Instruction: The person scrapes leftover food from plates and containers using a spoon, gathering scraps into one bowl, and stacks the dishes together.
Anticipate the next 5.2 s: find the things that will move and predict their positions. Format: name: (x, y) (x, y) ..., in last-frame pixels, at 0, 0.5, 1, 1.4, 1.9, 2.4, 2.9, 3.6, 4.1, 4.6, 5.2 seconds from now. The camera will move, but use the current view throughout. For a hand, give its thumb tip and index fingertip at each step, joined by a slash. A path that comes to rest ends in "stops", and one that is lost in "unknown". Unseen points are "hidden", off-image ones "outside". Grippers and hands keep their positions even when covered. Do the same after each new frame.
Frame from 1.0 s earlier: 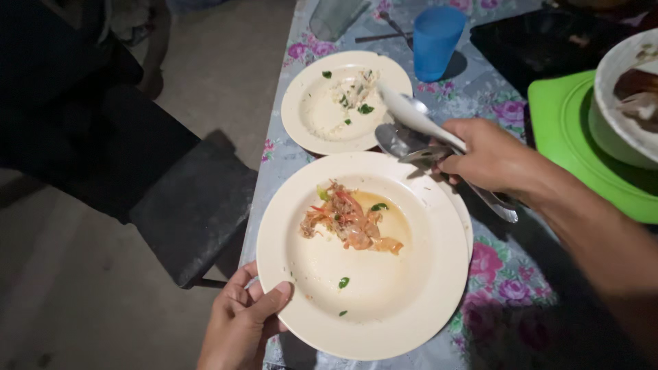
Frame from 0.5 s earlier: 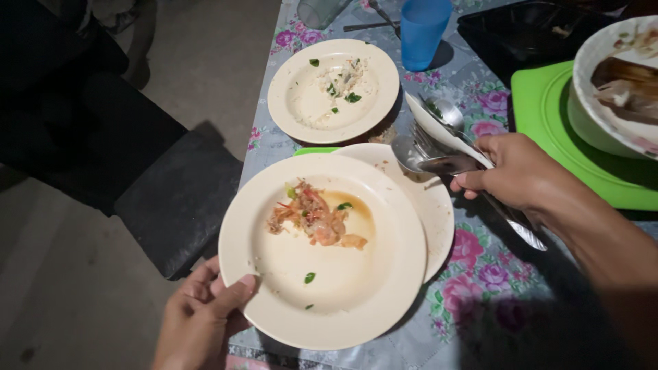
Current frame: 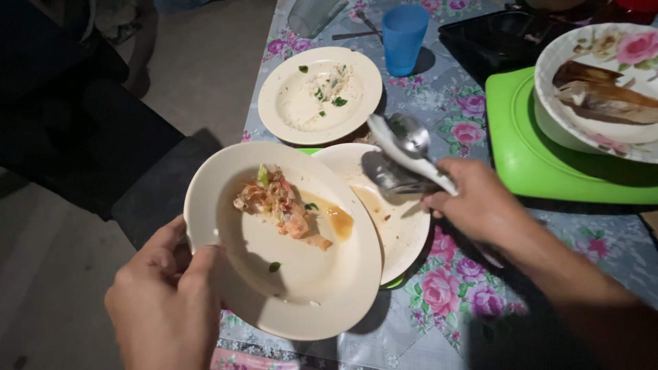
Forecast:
cream plate with shrimp scraps: (283, 241) (297, 243) (298, 243) (308, 241) (308, 245) (306, 244) (298, 256) (316, 276) (304, 276) (290, 270) (298, 274)
bunch of cutlery with white serving spoon: (424, 173) (441, 179) (462, 185) (484, 197) (485, 218) (486, 226) stops
metal spoon: hidden hidden hidden hidden (485, 174) (487, 160) (351, 252) (345, 208) (312, 253) (357, 235) (335, 238)
left hand: (205, 247)/(184, 221) (224, 252)/(214, 227) (225, 277)/(215, 259) (233, 275)/(225, 254) (234, 275)/(225, 256) (233, 273)/(224, 251) (218, 272)/(213, 249) (219, 273)/(218, 259) (214, 276)/(211, 257) (197, 276)/(191, 257) (198, 280)/(189, 261)
right hand: (421, 203)/(422, 188) (441, 196)/(442, 185) (456, 203)/(453, 171) (476, 211)/(483, 199) (473, 193)/(483, 202) (491, 181)/(493, 172) (399, 265)/(358, 252) (386, 224)/(366, 216) (366, 254)/(337, 237) (385, 254)/(366, 248) (373, 240)/(350, 232)

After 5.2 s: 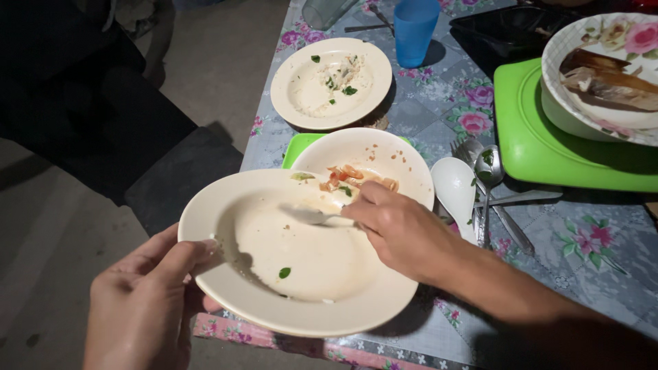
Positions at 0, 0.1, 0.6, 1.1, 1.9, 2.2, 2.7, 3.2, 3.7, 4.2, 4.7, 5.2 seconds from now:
cream plate with shrimp scraps: (298, 252) (298, 254) (296, 262) (272, 249) (285, 183) (304, 168) (351, 136) (389, 135) (392, 111) (390, 104) (353, 108) (351, 87)
cream plate with rice and leaves: (331, 83) (331, 83) (331, 83) (331, 83) (331, 83) (331, 83) (331, 83) (315, 86) (257, 59) (326, 97) (314, 82) (314, 75)
metal spoon: (334, 219) (351, 198) (335, 194) (376, 182) (378, 182) (389, 175) (443, 162) (480, 166) (487, 138) (436, 125) (406, 110) (403, 149)
left hand: (204, 250)/(195, 236) (205, 248)/(197, 234) (193, 253)/(191, 239) (175, 251)/(161, 241) (217, 216)/(216, 205) (236, 190)/(243, 180) (273, 133)/(277, 137) (288, 127)/(289, 126) (230, 109)/(232, 108) (270, 132)/(269, 127) (285, 129)/(289, 121) (303, 121)/(302, 112)
right hand: (371, 222)/(349, 214) (379, 211)/(357, 205) (376, 205)/(352, 189) (395, 201)/(384, 189) (391, 190)/(392, 174) (401, 183)/(393, 178) (456, 172)/(452, 167) (489, 175)/(486, 172) (496, 145)/(495, 139) (433, 126)/(436, 127) (401, 110)/(395, 116) (414, 164)/(407, 162)

